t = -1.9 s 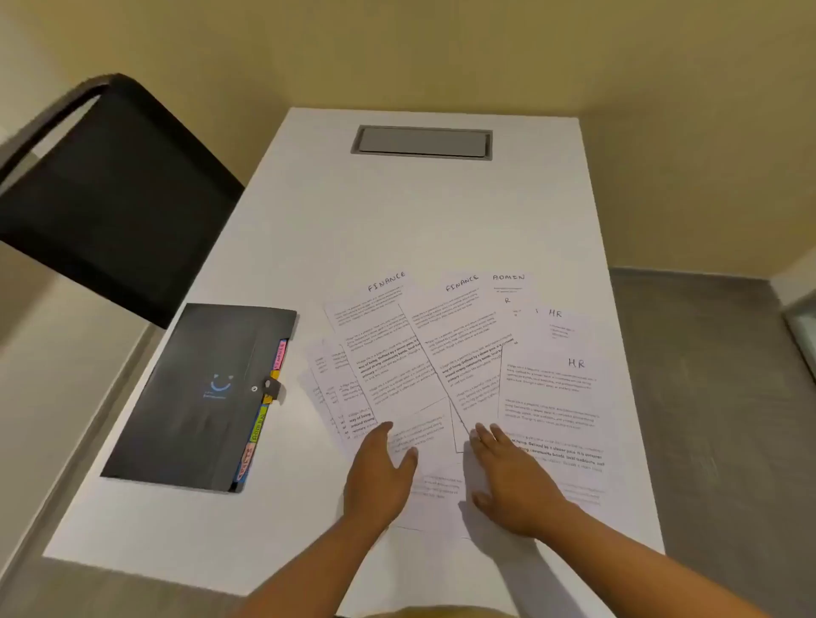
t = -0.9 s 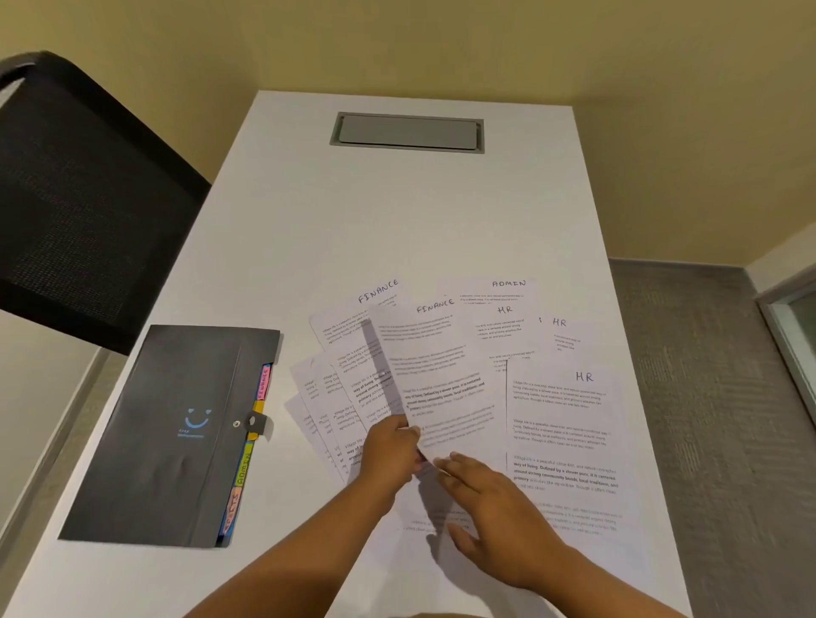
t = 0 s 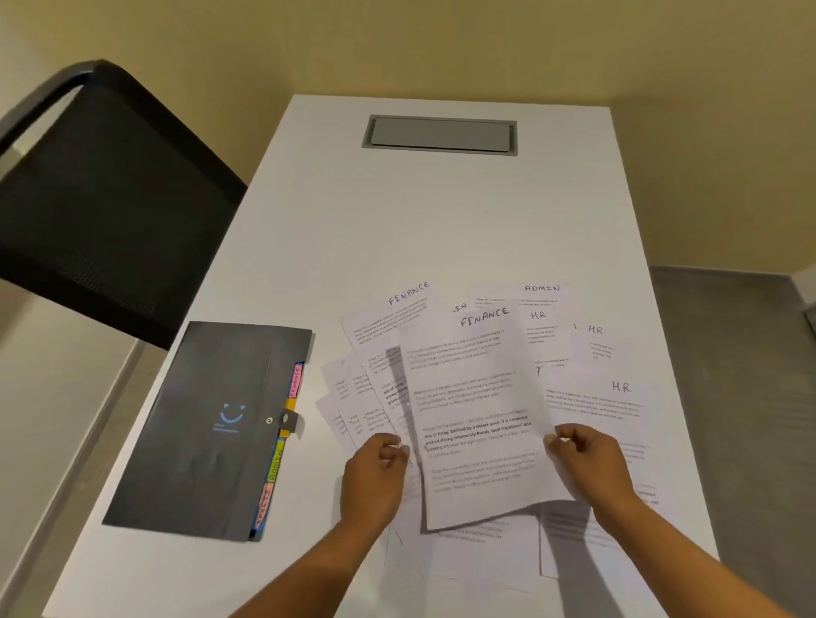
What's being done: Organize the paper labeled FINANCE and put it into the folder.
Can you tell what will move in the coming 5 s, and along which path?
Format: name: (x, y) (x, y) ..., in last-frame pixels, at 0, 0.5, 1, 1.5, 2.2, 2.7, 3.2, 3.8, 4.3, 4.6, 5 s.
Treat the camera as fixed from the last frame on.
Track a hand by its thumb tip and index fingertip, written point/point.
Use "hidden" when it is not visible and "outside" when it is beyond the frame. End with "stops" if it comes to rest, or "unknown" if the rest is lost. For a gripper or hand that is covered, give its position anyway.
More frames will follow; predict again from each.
FINANCE sheet: (485, 414) (540, 423) (538, 424) (548, 423) (473, 377) (507, 380) (534, 382) (589, 400) (611, 414) (581, 430) (484, 457)
FINANCE sheet: (385, 363) (406, 397) (398, 407) (394, 413) (352, 401) (397, 389) (417, 395) (471, 433) (479, 461) (452, 485) (383, 514)
HR sheet: hidden hidden hidden hidden (447, 571) (428, 553) (399, 520) (391, 458) (388, 475) (373, 468) (344, 442)
left hand: (401, 445)/(403, 439) (400, 445)/(379, 440) (399, 438)/(362, 434) (367, 442)/(368, 430) (391, 480)/(391, 467) (372, 449)/(384, 439) (370, 452)/(380, 441) (339, 447)/(348, 436) (329, 478)/(339, 471) (346, 466)/(323, 449) (439, 447)/(426, 417)
right hand: (547, 438)/(545, 444) (602, 466)/(596, 464) (602, 467)/(595, 468) (612, 470)/(606, 473) (521, 442)/(519, 437) (538, 431)/(539, 423) (554, 434)/(554, 423) (606, 451)/(607, 433) (632, 480)/(624, 464) (606, 489)/(599, 475) (532, 482)/(525, 471)

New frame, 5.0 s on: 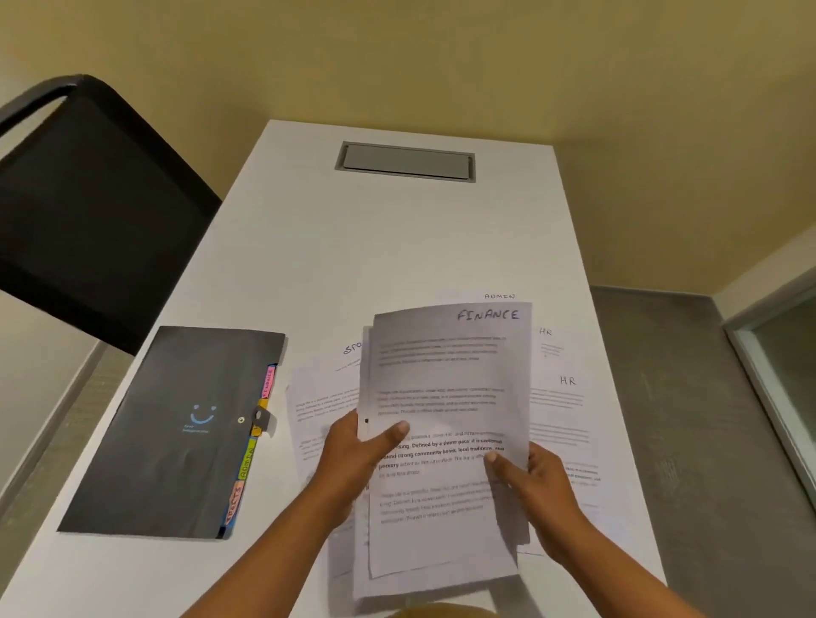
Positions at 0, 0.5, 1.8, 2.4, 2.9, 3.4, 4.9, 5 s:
FINANCE sheet: (449, 440) (385, 446) (311, 375) (329, 348) (337, 349) (337, 351) (340, 426) (355, 439)
HR sheet: (567, 440) (567, 458) (576, 461) (566, 463) (539, 451) (531, 438) (513, 465) (513, 465)
HR sheet: (551, 348) (551, 348) (551, 348) (551, 348) (551, 348) (551, 348) (547, 377) (546, 380)
HR sheet: hidden (477, 380) (430, 390) (443, 383) (443, 383) hidden hidden hidden
ADMIN sheet: (491, 298) (491, 298) (491, 298) (491, 298) (459, 286) (423, 278) (445, 293) (445, 293)
SPORTS sheet: hidden hidden (501, 372) (499, 370) (477, 354) (435, 328) (453, 350) (453, 350)
left hand: (408, 420)/(396, 399) (348, 434)/(345, 423) (286, 367)/(281, 359) (301, 347)/(303, 328) (318, 346)/(319, 335) (318, 345)/(317, 337) (313, 413)/(316, 397) (319, 425)/(323, 410)
right hand: (490, 453)/(484, 445) (481, 504)/(504, 452) (422, 461)/(410, 442) (514, 368)/(542, 376) (491, 366)/(502, 367) (450, 355)/(462, 358) (530, 445)/(582, 440) (530, 444)/(576, 442)

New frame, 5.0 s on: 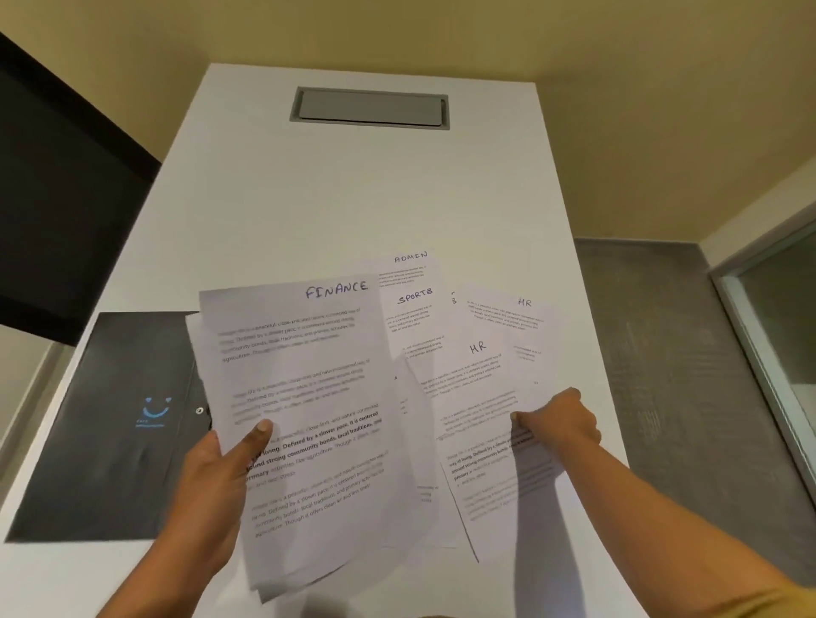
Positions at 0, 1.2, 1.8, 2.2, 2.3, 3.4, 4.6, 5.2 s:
FINANCE sheet: (312, 433) (331, 429) (275, 425) (284, 417) (285, 411) (312, 402) (435, 419) (448, 400)
FINANCE sheet: hidden (209, 342) (126, 344) (147, 332) (150, 329) (191, 347) hidden hidden
FINANCE sheet: hidden (484, 341) (484, 341) (486, 349) (484, 345) (601, 306) hidden hidden
HR sheet: (491, 440) (581, 320) (411, 398) (416, 390) stops
HR sheet: (525, 350) (638, 199) (402, 293) stops
left hand: (268, 423)/(275, 404) (286, 414)/(289, 391) (244, 422)/(243, 431) (249, 408)/(245, 393) (250, 403)/(245, 384) (274, 395)/(263, 379) (375, 429)/(378, 392) (410, 386)/(398, 342)
right hand: (511, 416)/(558, 410) (642, 313)/(632, 339) (441, 359)/(451, 394) (494, 358)/(512, 362) (492, 360)/(506, 366) (659, 300)/(650, 300) (470, 428)/(463, 392) (479, 394)/(482, 371)

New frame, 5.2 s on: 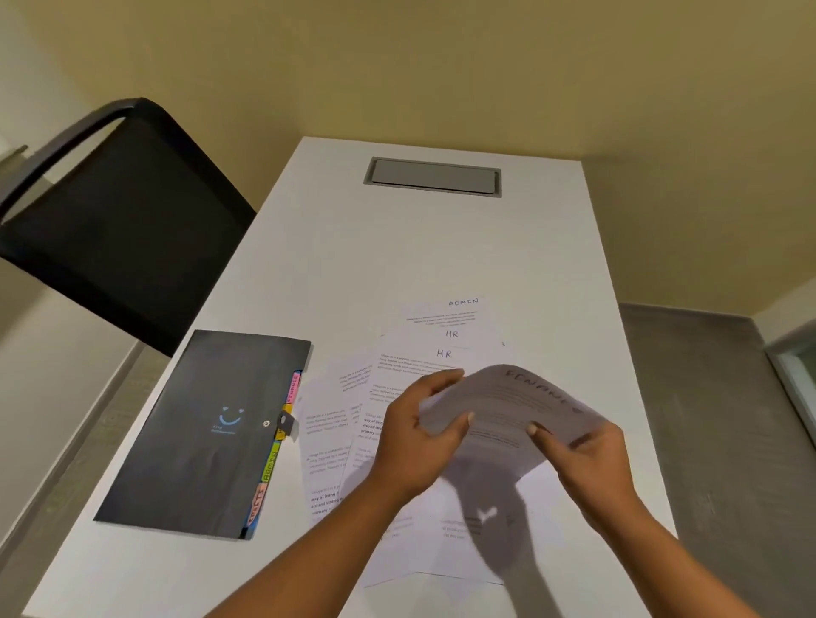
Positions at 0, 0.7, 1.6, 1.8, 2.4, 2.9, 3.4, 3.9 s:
black smiley folder: (210, 431) (210, 431) (210, 431) (210, 431) (205, 431) (190, 420) (211, 429) (208, 445)
FINANCE sheet: (504, 427) (495, 392) (440, 437) (414, 459) (430, 466) (391, 432) (329, 392) (307, 407)
left hand: (471, 410)/(464, 370) (454, 390)/(452, 372) (403, 412)/(400, 394) (366, 413)/(373, 411) (244, 514)/(226, 496) (190, 470)/(193, 465) (185, 473)/(199, 458) (213, 482)/(218, 467)
right hand: (530, 427)/(535, 404) (513, 409)/(514, 393) (486, 438)/(477, 441) (457, 458)/(456, 469) (470, 473)/(464, 480) (437, 429)/(429, 431) (380, 386)/(372, 397) (351, 398)/(346, 411)

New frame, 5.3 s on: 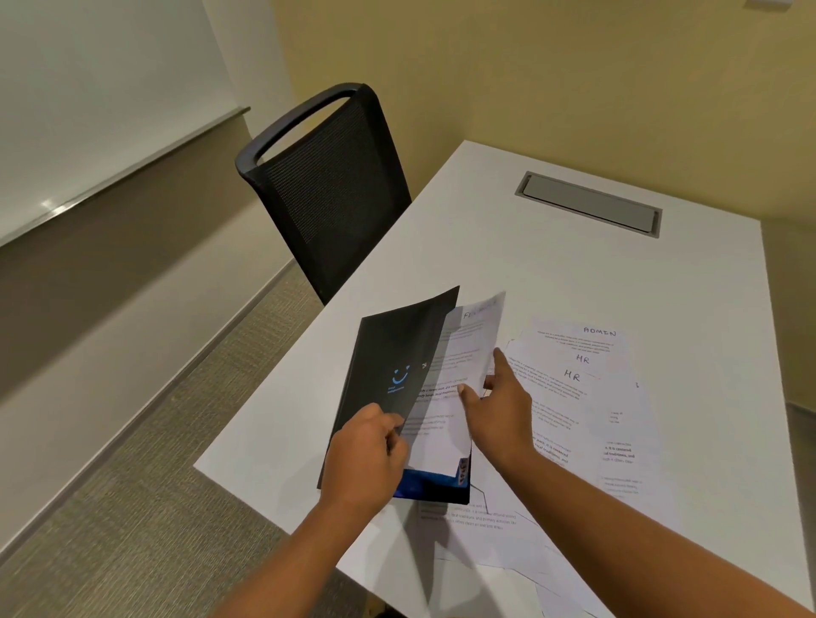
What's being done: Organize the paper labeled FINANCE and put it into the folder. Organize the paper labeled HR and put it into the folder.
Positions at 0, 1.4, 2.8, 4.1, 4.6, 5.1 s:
FINANCE sheet: (449, 389) (434, 402) (425, 389) hidden hidden hidden
left hand: (403, 425)/(401, 407) (390, 428)/(394, 404) (401, 417)/(396, 391) (507, 436)/(489, 424) (522, 416)/(494, 403) (518, 413)/(515, 413)
right hand: (460, 382)/(485, 349) (446, 372)/(459, 361) (464, 390)/(468, 399) (576, 519)/(596, 479) (595, 502)/(602, 472) (584, 494)/(599, 460)

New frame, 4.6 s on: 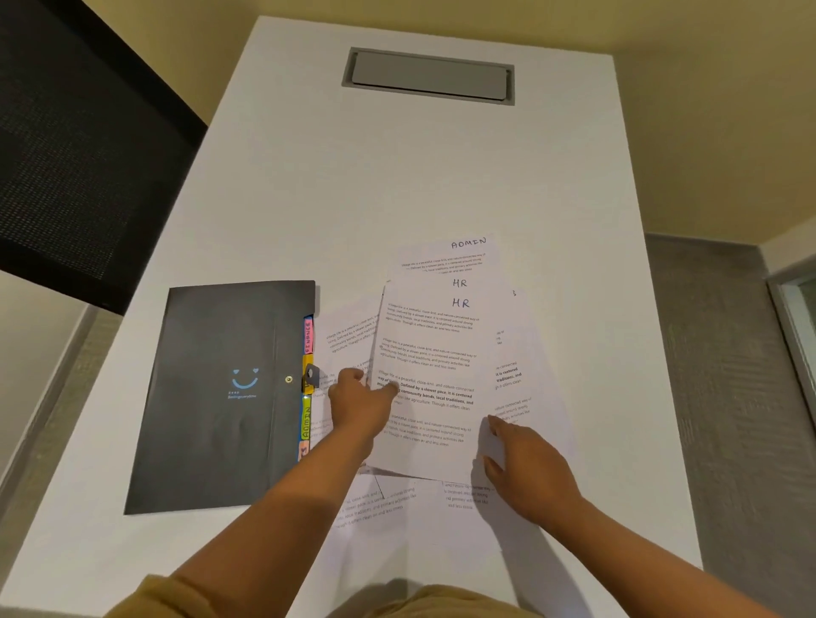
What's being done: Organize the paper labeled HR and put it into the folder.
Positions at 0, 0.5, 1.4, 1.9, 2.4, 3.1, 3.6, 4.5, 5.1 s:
HR sheet: (431, 382) (432, 381) (513, 453) (522, 461) (572, 451) (612, 453) (566, 440) (575, 450) (567, 448)
HR sheet: (440, 283) (437, 280) (396, 422) (439, 422) (471, 440) (504, 427) hidden hidden hidden
HR sheet: hidden hidden (375, 299) (375, 299) (388, 384) (427, 392) (448, 440) hidden hidden
HR sheet: hidden hidden hidden (330, 593) (330, 593) (330, 593) (330, 593) (368, 477) (377, 475)
left hand: (396, 381)/(366, 372) (391, 378)/(389, 378) (359, 444)/(370, 436) (434, 465)/(452, 467) (413, 417)/(350, 433) (390, 423)/(396, 416) (442, 485)/(456, 476) (359, 523)/(292, 544) (415, 495)/(379, 458)
right hand: (484, 449)/(490, 409) (472, 445)/(485, 397) (575, 478)/(572, 500) (573, 473)/(561, 464) (618, 479)/(609, 465) (655, 484)/(645, 472) (618, 461)/(603, 447) (623, 480)/(610, 460) (617, 480)/(603, 457)

